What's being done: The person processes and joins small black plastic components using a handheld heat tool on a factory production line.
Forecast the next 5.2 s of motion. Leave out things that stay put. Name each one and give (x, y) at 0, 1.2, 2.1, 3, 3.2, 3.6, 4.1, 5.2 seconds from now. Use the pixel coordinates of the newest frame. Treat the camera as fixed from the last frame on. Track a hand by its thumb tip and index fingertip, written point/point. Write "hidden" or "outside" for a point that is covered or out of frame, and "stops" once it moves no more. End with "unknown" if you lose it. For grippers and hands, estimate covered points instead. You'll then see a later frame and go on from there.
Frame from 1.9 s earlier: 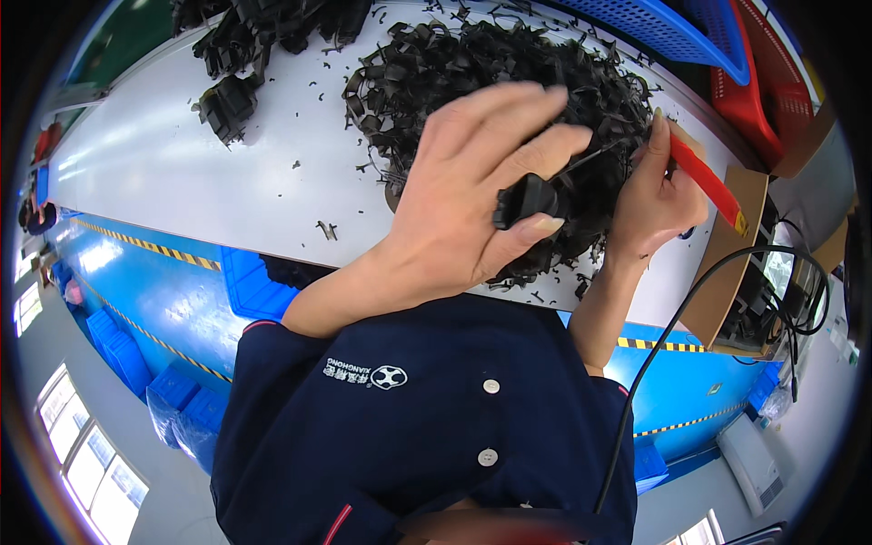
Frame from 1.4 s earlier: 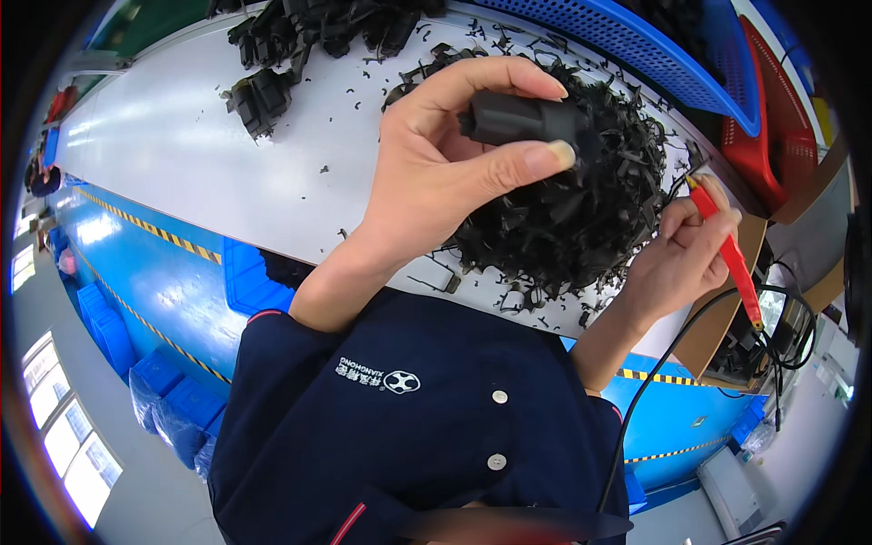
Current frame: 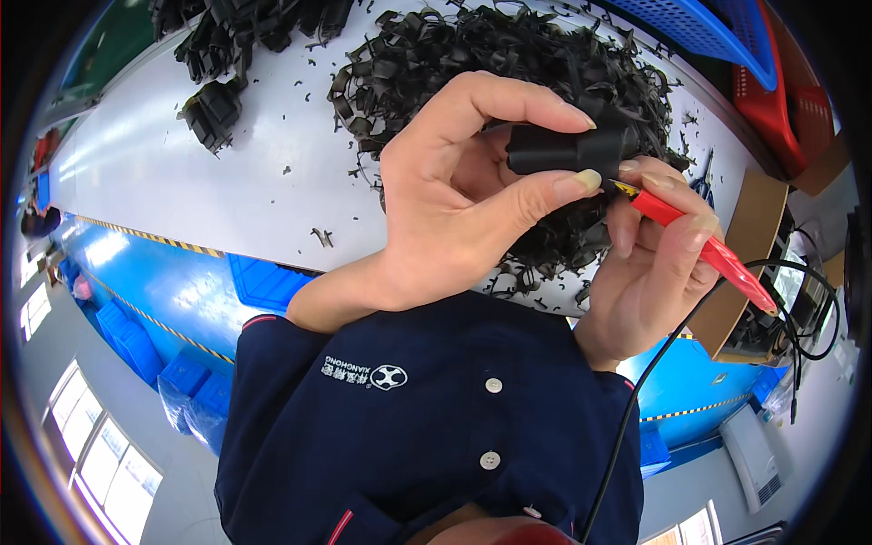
red-handled trimming tool: (702, 243) (662, 140) (690, 225) (703, 203) (685, 211) (687, 205) (700, 201) (753, 240)
black molded connector sleeve: (570, 150) (531, 175) (529, 178) (525, 171) (537, 172) (543, 171) (538, 192) (583, 256)
left hand: (576, 183)/(559, 110) (506, 182)/(483, 124) (519, 198)/(534, 124) (518, 187)/(527, 131) (521, 187)/(532, 145) (526, 189)/(542, 150) (530, 222)/(539, 146) (588, 301)/(622, 191)
right hand: (714, 234)/(646, 180) (611, 114)/(619, 119) (705, 206)/(613, 180) (708, 173)/(636, 153) (705, 198)/(619, 178) (691, 185)/(612, 173) (627, 132)/(631, 117) (780, 244)/(709, 191)

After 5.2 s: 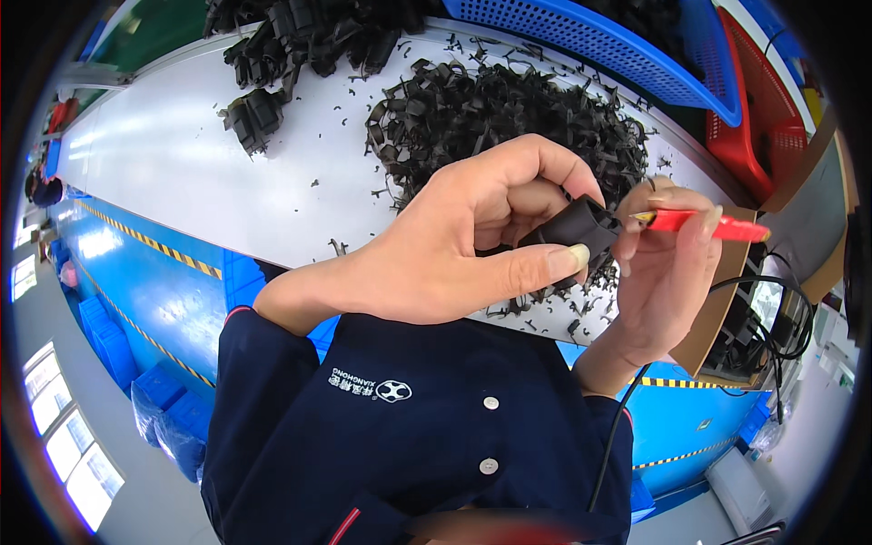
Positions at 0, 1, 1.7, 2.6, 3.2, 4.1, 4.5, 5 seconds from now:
red-handled trimming tool: (699, 223) (652, 280) (643, 247) (661, 196) (707, 197) (709, 243) (679, 185) (689, 234)
black molded connector sleeve: (570, 234) (543, 242) (584, 123) hidden hidden hidden hidden hidden
black molded connector sleeve: hidden hidden hidden hidden (571, 257) hidden hidden (604, 229)
black molded connector sleeve: hidden hidden hidden hidden (607, 219) (609, 182) (538, 157) (536, 229)
left hand: (575, 261)/(595, 193) (549, 246)/(562, 217) (593, 143)/(614, 115) (537, 219)/(540, 173) (542, 263)/(522, 249) (535, 178)/(529, 119) (527, 198)/(530, 160) (511, 154)/(603, 170)
right hand: (721, 221)/(661, 194) (593, 190)/(619, 176) (603, 185)/(612, 180) (652, 167)/(616, 153) (727, 185)/(674, 149) (729, 241)/(687, 182) (703, 178)/(642, 147) (693, 200)/(637, 156)

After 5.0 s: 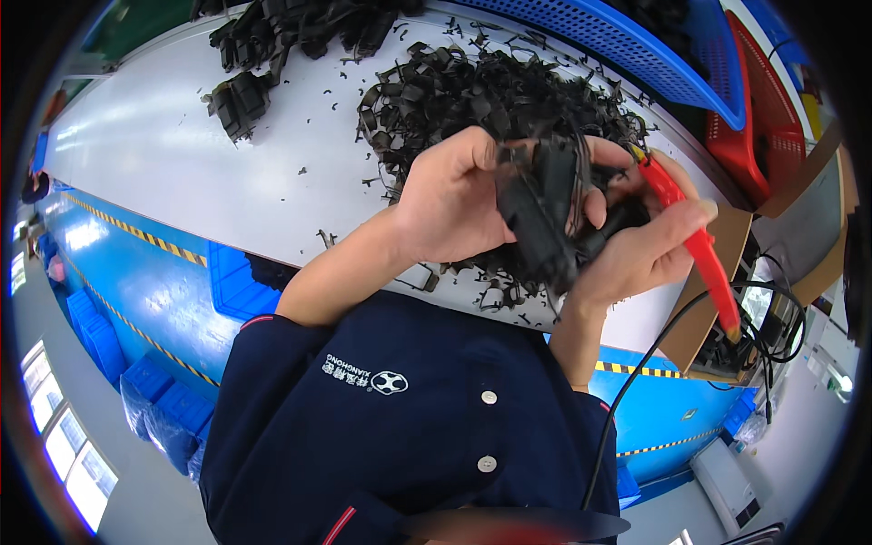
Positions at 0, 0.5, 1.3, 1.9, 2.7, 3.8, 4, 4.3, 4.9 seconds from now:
red-handled trimming tool: (695, 238) (710, 304) (673, 237) (673, 224) (643, 252) (644, 253) (635, 210) (671, 249) (647, 227)
black molded connector sleeve: (610, 229) (628, 282) (581, 187) (594, 206) (543, 188) (531, 268) (482, 248) (508, 204) (530, 216)
black molded connector sleeve: (540, 225) (539, 170) hidden hidden hidden hidden hidden hidden hidden
black molded connector sleeve: (556, 174) (578, 234) hidden hidden hidden hidden hidden hidden hidden
left hand: (519, 147)/(612, 168) (483, 119)/(532, 162) (565, 211)/(567, 146) (437, 204)/(406, 221) (552, 216)/(546, 175) (558, 294)/(544, 250) (546, 271)/(553, 160) (554, 287)/(547, 160) (519, 219)/(531, 187)
right hand: (704, 206)/(646, 154) (727, 347)/(703, 224) (695, 230)/(624, 196) (683, 211)/(627, 197) (636, 235)/(604, 190) (617, 163)/(623, 155) (605, 160)/(613, 154) (641, 182)/(638, 171) (669, 200)/(596, 207)

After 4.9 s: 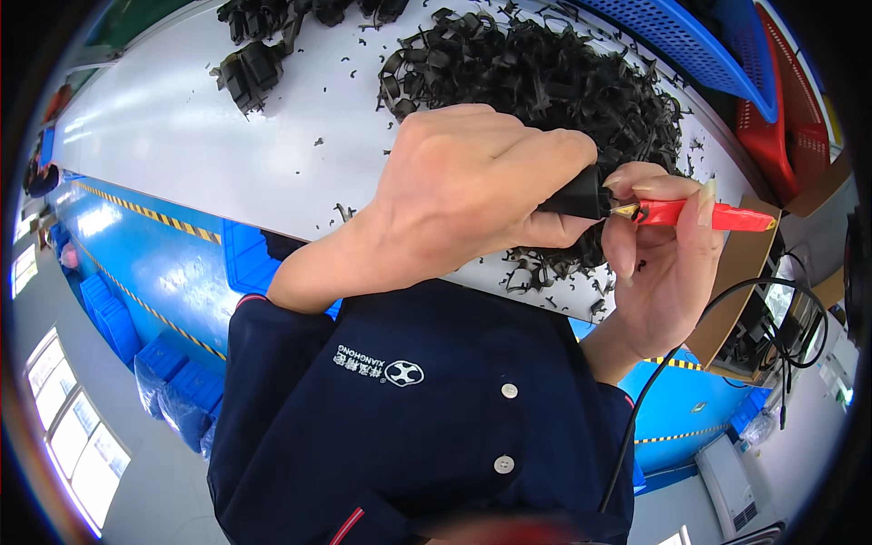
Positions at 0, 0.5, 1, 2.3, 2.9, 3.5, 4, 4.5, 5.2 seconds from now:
red-handled trimming tool: (695, 215) (698, 246) (714, 240) (694, 262) (697, 250) (696, 245) (712, 225) (698, 233) (728, 229)
black molded connector sleeve: (570, 195) (568, 191) (570, 204) (585, 194) (579, 197) (593, 204) (591, 201) (612, 59) hidden
left hand: (556, 198)/(572, 163) (549, 201)/(552, 166) (573, 223)/(547, 178) (580, 214)/(578, 163) (564, 208)/(573, 173) (557, 211)/(584, 170) (562, 218)/(587, 162) (599, 63)/(610, 33) (602, 172)/(597, 136)
right hand: (717, 189)/(645, 189) (654, 205)/(628, 185) (717, 202)/(674, 159) (697, 256)/(648, 217) (657, 189)/(655, 173) (684, 227)/(649, 208) (658, 160)/(660, 151) (666, 170)/(669, 164) (699, 172)/(693, 162)

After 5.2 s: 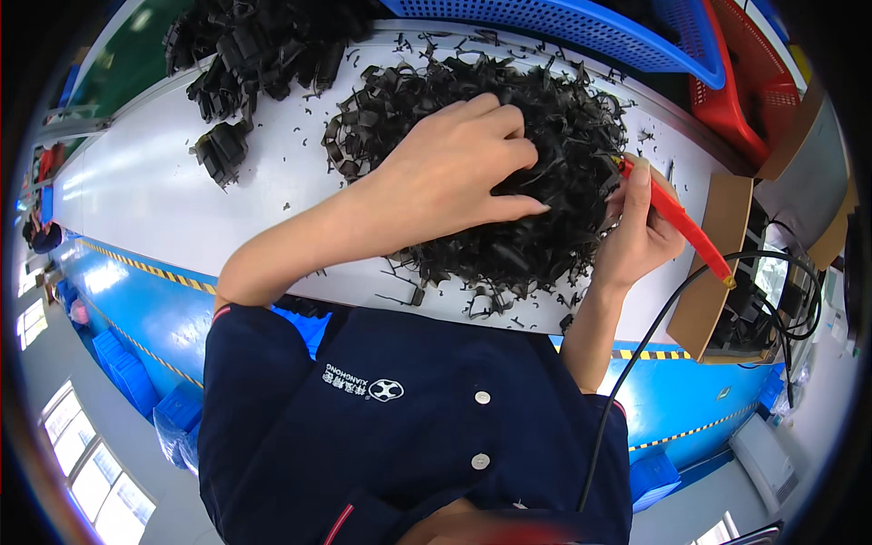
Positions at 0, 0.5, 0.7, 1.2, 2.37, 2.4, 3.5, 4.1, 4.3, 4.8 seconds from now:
red-handled trimming tool: (680, 218) (649, 196) (688, 237) (639, 235) (600, 256) (600, 256) (583, 215) (649, 251) (617, 249) (580, 228)
black molded connector sleeve: hidden hidden (494, 118) (535, 197) (491, 205) (491, 205) hidden (458, 212) (471, 228) (467, 241)
black molded connector sleeve: hidden hidden (525, 202) (515, 272) hidden hidden hidden hidden hidden hidden
left hand: (530, 192)/(518, 159) (491, 221)/(508, 194) (461, 184)/(451, 159) (449, 243)/(462, 207) (485, 227)/(480, 168) (485, 228)/(480, 169) (462, 229)/(455, 175) (494, 275)/(464, 197) (493, 283)/(468, 228) (490, 273)/(470, 232)
right hand: (636, 167)/(631, 158) (603, 150)/(598, 139) (665, 193)/(641, 170) (594, 217)/(570, 203) (562, 227)/(543, 201) (558, 226)/(543, 201) (535, 164)/(541, 160) (637, 226)/(602, 197) (628, 244)/(573, 225) (574, 212)/(526, 213)

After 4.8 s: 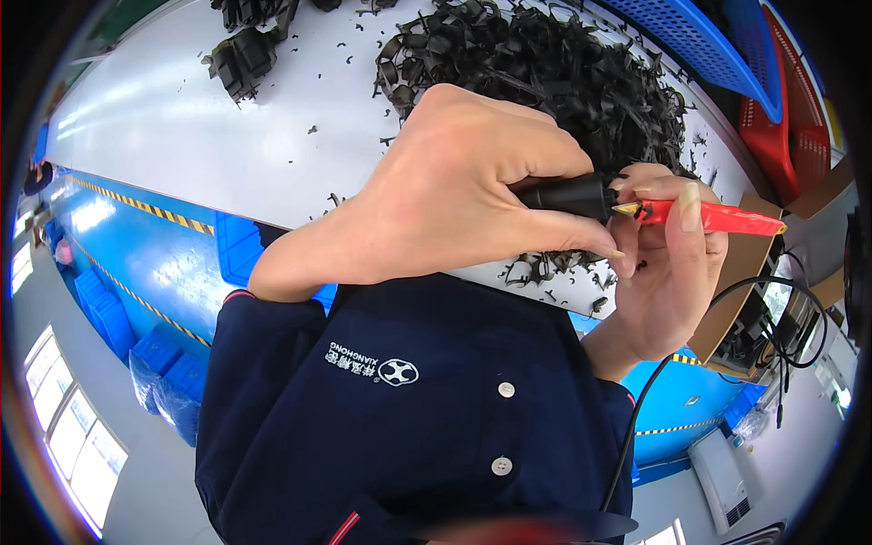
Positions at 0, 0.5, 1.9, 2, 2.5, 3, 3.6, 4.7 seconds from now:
red-handled trimming tool: (702, 217) (649, 280) (696, 247) (694, 251) (706, 240) (700, 253) (709, 224) (741, 240)
black molded connector sleeve: (564, 199) (559, 209) (589, 194) (587, 194) (584, 186) (594, 197) (601, 185) hidden
left hand: (580, 240)/(572, 189) (576, 238)/(555, 205) (574, 214)/(604, 158) (572, 211)/(603, 160) (561, 199)/(592, 159) (562, 204)/(597, 173) (578, 215)/(600, 154) (573, 134)/(578, 105)
right hand: (700, 199)/(648, 185) (600, 195)/(630, 176) (689, 230)/(647, 209) (681, 228)/(644, 206) (691, 209)/(655, 195) (679, 222)/(645, 205) (656, 153)/(663, 144) (733, 196)/(712, 176)

